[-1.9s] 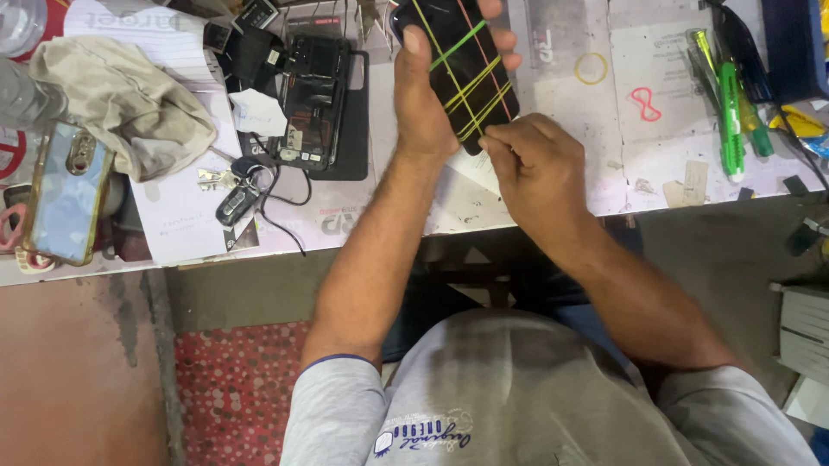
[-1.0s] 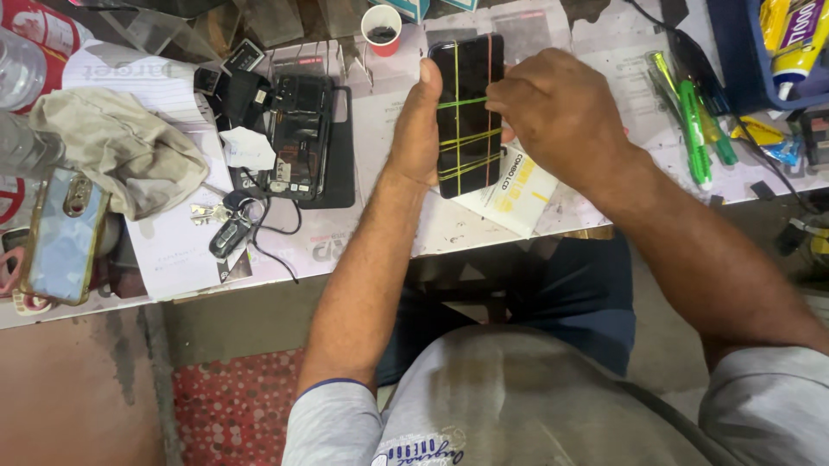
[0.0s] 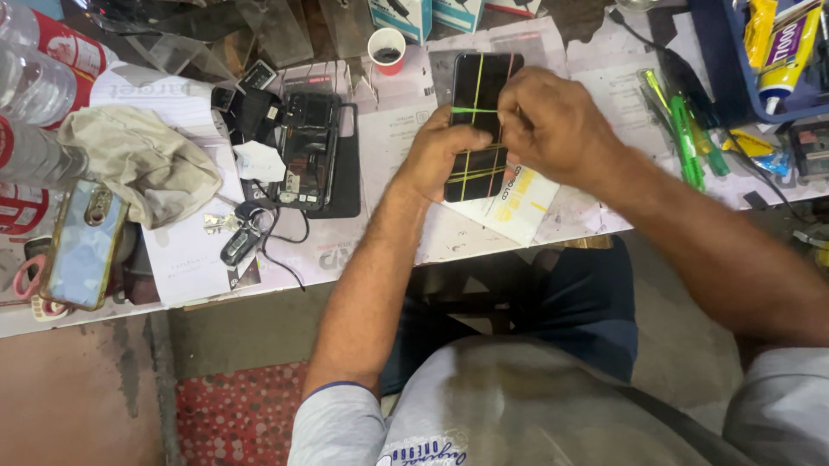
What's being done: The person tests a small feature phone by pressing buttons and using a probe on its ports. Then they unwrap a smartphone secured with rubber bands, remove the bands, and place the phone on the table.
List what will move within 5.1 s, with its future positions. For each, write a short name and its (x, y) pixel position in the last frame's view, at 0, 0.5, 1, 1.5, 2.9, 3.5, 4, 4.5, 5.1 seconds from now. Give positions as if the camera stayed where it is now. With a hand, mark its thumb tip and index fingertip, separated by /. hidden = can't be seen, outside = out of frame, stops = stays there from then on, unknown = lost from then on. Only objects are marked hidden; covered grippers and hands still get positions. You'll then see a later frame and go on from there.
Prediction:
black smartphone: (482, 126) (491, 127) (491, 125) (494, 128) (511, 150) (506, 151) (484, 130) (464, 115) (457, 110)
green rubber band: (477, 111) (493, 108) (496, 91) (502, 92) (528, 104) (507, 87) (587, 70) (609, 135) (607, 132)
yellow rubber band: (475, 175) (483, 176) (484, 174) (483, 179) (481, 197) (479, 199) (469, 179) (466, 163) (468, 147)
yellow rubber band: (479, 150) (488, 149) (490, 147) (492, 153) (502, 177) (498, 177) (483, 154) (466, 134) (460, 119)
red rubber band: (505, 84) (515, 114) (514, 119) (515, 133) (531, 160) (525, 162) (506, 130) (484, 113) (478, 106)
yellow rubber band: (473, 123) (481, 126) (481, 122) (485, 127) (500, 148) (496, 150) (472, 128) (453, 116) (447, 114)
left hand: (482, 140)/(506, 119) (492, 135)/(514, 112) (492, 132)/(518, 105) (493, 137)/(522, 118) (501, 161)/(537, 143) (500, 163)/(530, 142) (479, 137)/(508, 104) (460, 102)/(496, 93) (420, 78)/(478, 68)
right hand: (504, 120)/(511, 109) (527, 111)/(524, 102) (541, 80)/(541, 78) (552, 82)/(545, 69) (588, 83)/(577, 80) (524, 62)/(504, 55) (602, 58)/(606, 51) (619, 126)/(616, 125) (525, 158)/(531, 144)

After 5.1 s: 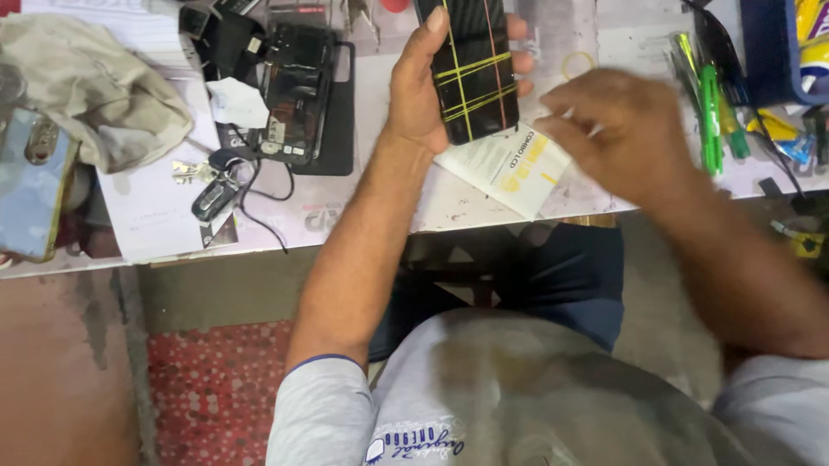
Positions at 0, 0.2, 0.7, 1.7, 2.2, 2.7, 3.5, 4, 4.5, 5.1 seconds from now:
black smartphone: (469, 58) (471, 54) (490, 53) (494, 59) (468, 53) (478, 50) (472, 49) (476, 61) (474, 83) (481, 71)
yellow rubber band: (471, 69) (474, 70) (477, 82) (494, 79) (471, 69) (472, 74) (470, 68) (474, 69) (470, 75) (482, 70)
red rubber band: (494, 56) (494, 50) (513, 7) (514, 22) (489, 46) (494, 27) (487, 24) (493, 43) (495, 46) (498, 49)
yellow rubber band: (457, 62) (456, 57) (479, 52) (485, 60) (458, 56) (468, 49) (463, 49) (467, 61) (475, 88) (476, 78)
left hand: (431, 14)/(498, 9) (430, 7)/(501, 4) (452, 16)/(513, 22) (472, 9)/(520, 32) (422, 5)/(494, 6) (444, 5)/(511, 30) outside/(499, 23) (437, 3)/(495, 19) (455, 25)/(497, 46) (477, 37)/(510, 35)
right hand: (540, 120)/(549, 105) (527, 101)/(538, 91) (495, 85)/(500, 77) (516, 66)/(521, 55) (508, 108)/(505, 97) (499, 107)/(501, 106) (496, 102)/(492, 94) (501, 107)/(494, 101) (499, 112)/(504, 106) (518, 94)/(514, 83)

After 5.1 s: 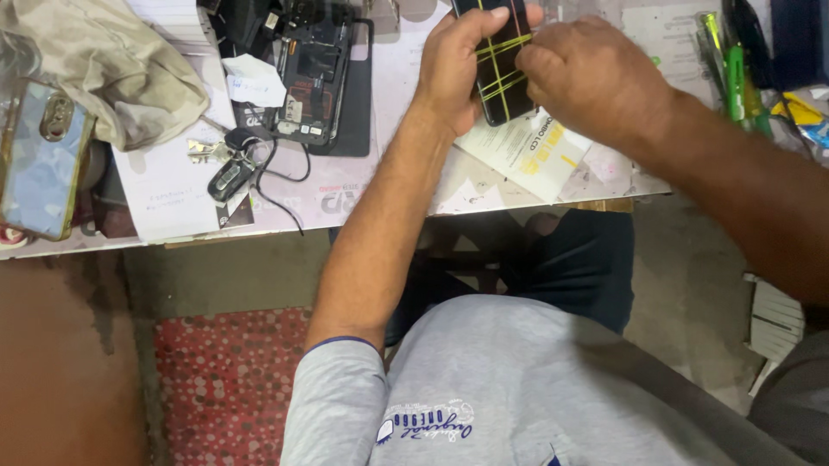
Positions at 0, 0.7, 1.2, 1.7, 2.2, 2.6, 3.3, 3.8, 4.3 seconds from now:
black smartphone: (499, 49) (474, 26) (470, 26) (502, 48) (506, 43) (523, 19) (521, 46) (494, 38) (503, 46)
yellow rubber band: (503, 82) (504, 70) (609, 75) (677, 43) (683, 36) stops
yellow rubber band: (500, 48) (479, 30) (476, 30) (505, 61) (505, 62) (508, 50) (511, 66) (499, 52) (497, 68)
red rubber band: (517, 26) (498, 22) (498, 28) (527, 54) (532, 32) (541, 9) outside (516, 35) outside
yellow rubber band: (494, 57) (463, 34) (460, 35) (488, 52) (496, 45) (515, 21) (510, 49) (484, 40) (500, 47)
left hand: (496, 13)/(530, 12) (459, 0)/outside outside (475, 2)/(539, 5) outside outside (503, 6)/(541, 10) (484, 10)/outside (500, 13)/(535, 26)
right hand: (536, 74)/(532, 62) (541, 70)/(551, 66) (618, 74)/(617, 70) (707, 41)/(711, 39) (534, 73)/(543, 64) (544, 51)/(540, 45) (545, 65)/(553, 55) (547, 66)/(538, 43) (521, 65)/(526, 63)

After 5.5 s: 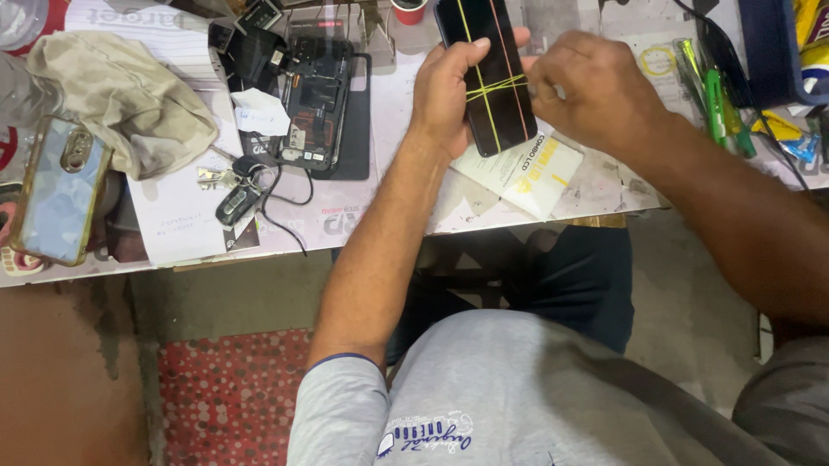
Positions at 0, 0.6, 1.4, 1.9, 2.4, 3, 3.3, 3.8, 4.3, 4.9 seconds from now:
black smartphone: (486, 74) (470, 64) (442, 59) (468, 66) (467, 70) (474, 61) (478, 54) (487, 77) (468, 71) (472, 76)
yellow rubber band: (496, 87) (494, 90) (581, 78) (652, 104) stops
red rubber band: (509, 67) (494, 54) (464, 50) (491, 60) (488, 60) (495, 53) (493, 45) (513, 73) (494, 61) (502, 54)
yellow rubber band: (478, 75) (462, 68) (437, 63) (458, 69) (458, 72) (465, 66) (470, 60) (475, 81) (454, 74) (459, 78)
left hand: (480, 44)/(510, 25) (455, 40)/(479, 6) (426, 37)/(446, 2) (446, 31)/(485, 5) (450, 31)/(485, 9) (461, 27)/(501, 11) (463, 20)/(498, 1) (476, 42)/(519, 33) (448, 31)/(489, 11) (458, 37)/(504, 31)
right hand: (538, 85)/(547, 79) (542, 103)/(548, 96) (597, 83)/(590, 84) (660, 63)/(672, 72) (518, 132)/(523, 93) (526, 128)/(532, 104) (528, 118)/(531, 102) (544, 93)/(563, 47) (522, 139)/(527, 104) (534, 120)/(530, 105)

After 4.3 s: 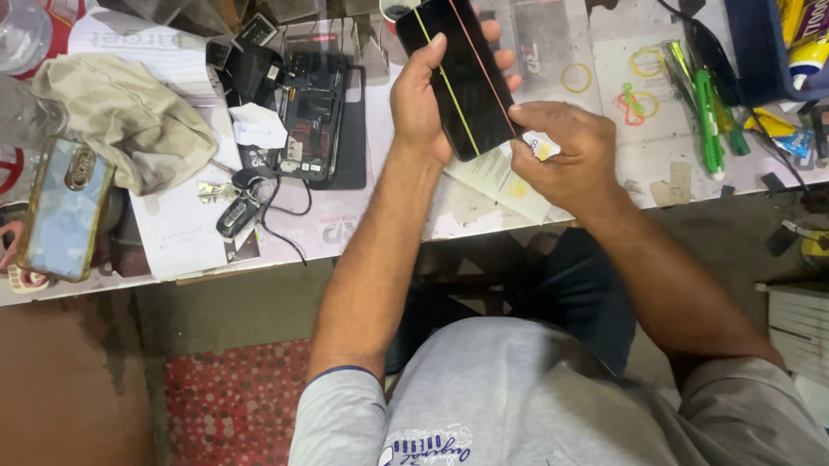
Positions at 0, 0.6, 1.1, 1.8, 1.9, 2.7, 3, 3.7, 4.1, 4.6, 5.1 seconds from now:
black smartphone: (459, 78) (463, 83) (486, 98) (490, 112) (484, 104) (478, 63) (559, 76) (518, 120) (512, 116) (513, 82) (683, 23)
red rubber band: (482, 67) (490, 60) (520, 36) (576, 53) (591, 67) (617, 104) stops
yellow rubber band: (446, 82) (450, 85) (478, 101) (478, 111) (474, 105) (467, 76) (573, 98) (524, 132) (519, 126) (537, 124) hidden
left hand: (437, 40)/(477, 19) (448, 45)/(493, 38) (490, 67)/(521, 58) (495, 76)/(528, 81) (490, 69)/(523, 74) (404, 45)/(482, 6) (424, 43)/(557, 63) (502, 97)/(549, 114) (508, 100)/(541, 106) (519, 70)/(542, 77) (660, 69)/(652, 12)
right hand: (515, 143)/(517, 108) (526, 124)/(521, 109) (530, 46)/(530, 5) (575, 54)/(574, 50) (595, 70)/(593, 66) (540, 90)/(536, 64) (604, 11)/(607, 14) (582, 108)/(579, 69) (571, 88)/(572, 61) (561, 58)/(576, 50) (633, 39)/(595, 26)

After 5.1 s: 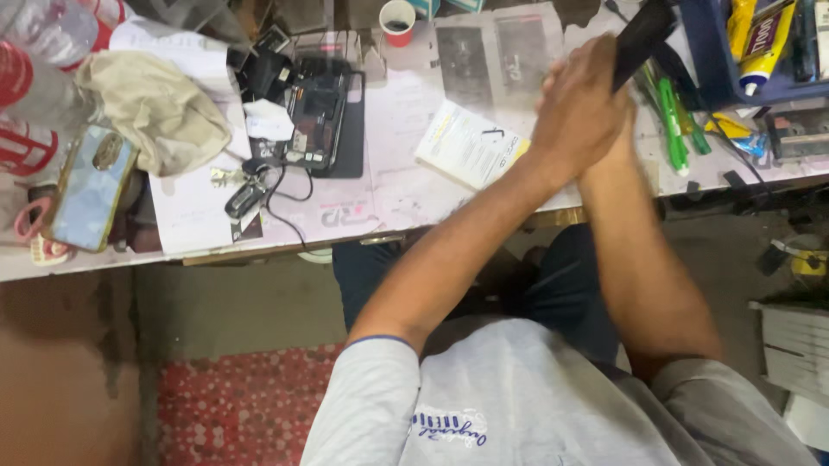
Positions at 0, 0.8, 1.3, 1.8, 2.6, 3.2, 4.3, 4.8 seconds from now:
black smartphone: (641, 39) (549, 26) (544, 56) (528, 112) (430, 133) (492, 136) (486, 144) (486, 144)
beige cloth: (155, 109) (155, 109) (155, 109) (155, 109) (155, 109) (155, 109) hidden (322, 56)
white and yellow LCD packet: (473, 149) (473, 149) (473, 149) (473, 149) (484, 129) stops
left hand: (624, 78)/(615, 29) (575, 25)/(573, 13) (512, 6)/(561, 11) (470, 27)/(550, 99) (401, 105)/(421, 101) (478, 116)/(425, 84) unknown
right hand: (602, 54)/(569, 44) (594, 34)/(599, 23) (586, 78)/(585, 77) (564, 74)/(571, 68) (494, 187)/(508, 159) (501, 136)/(508, 112) (533, 127)/(548, 100) unknown

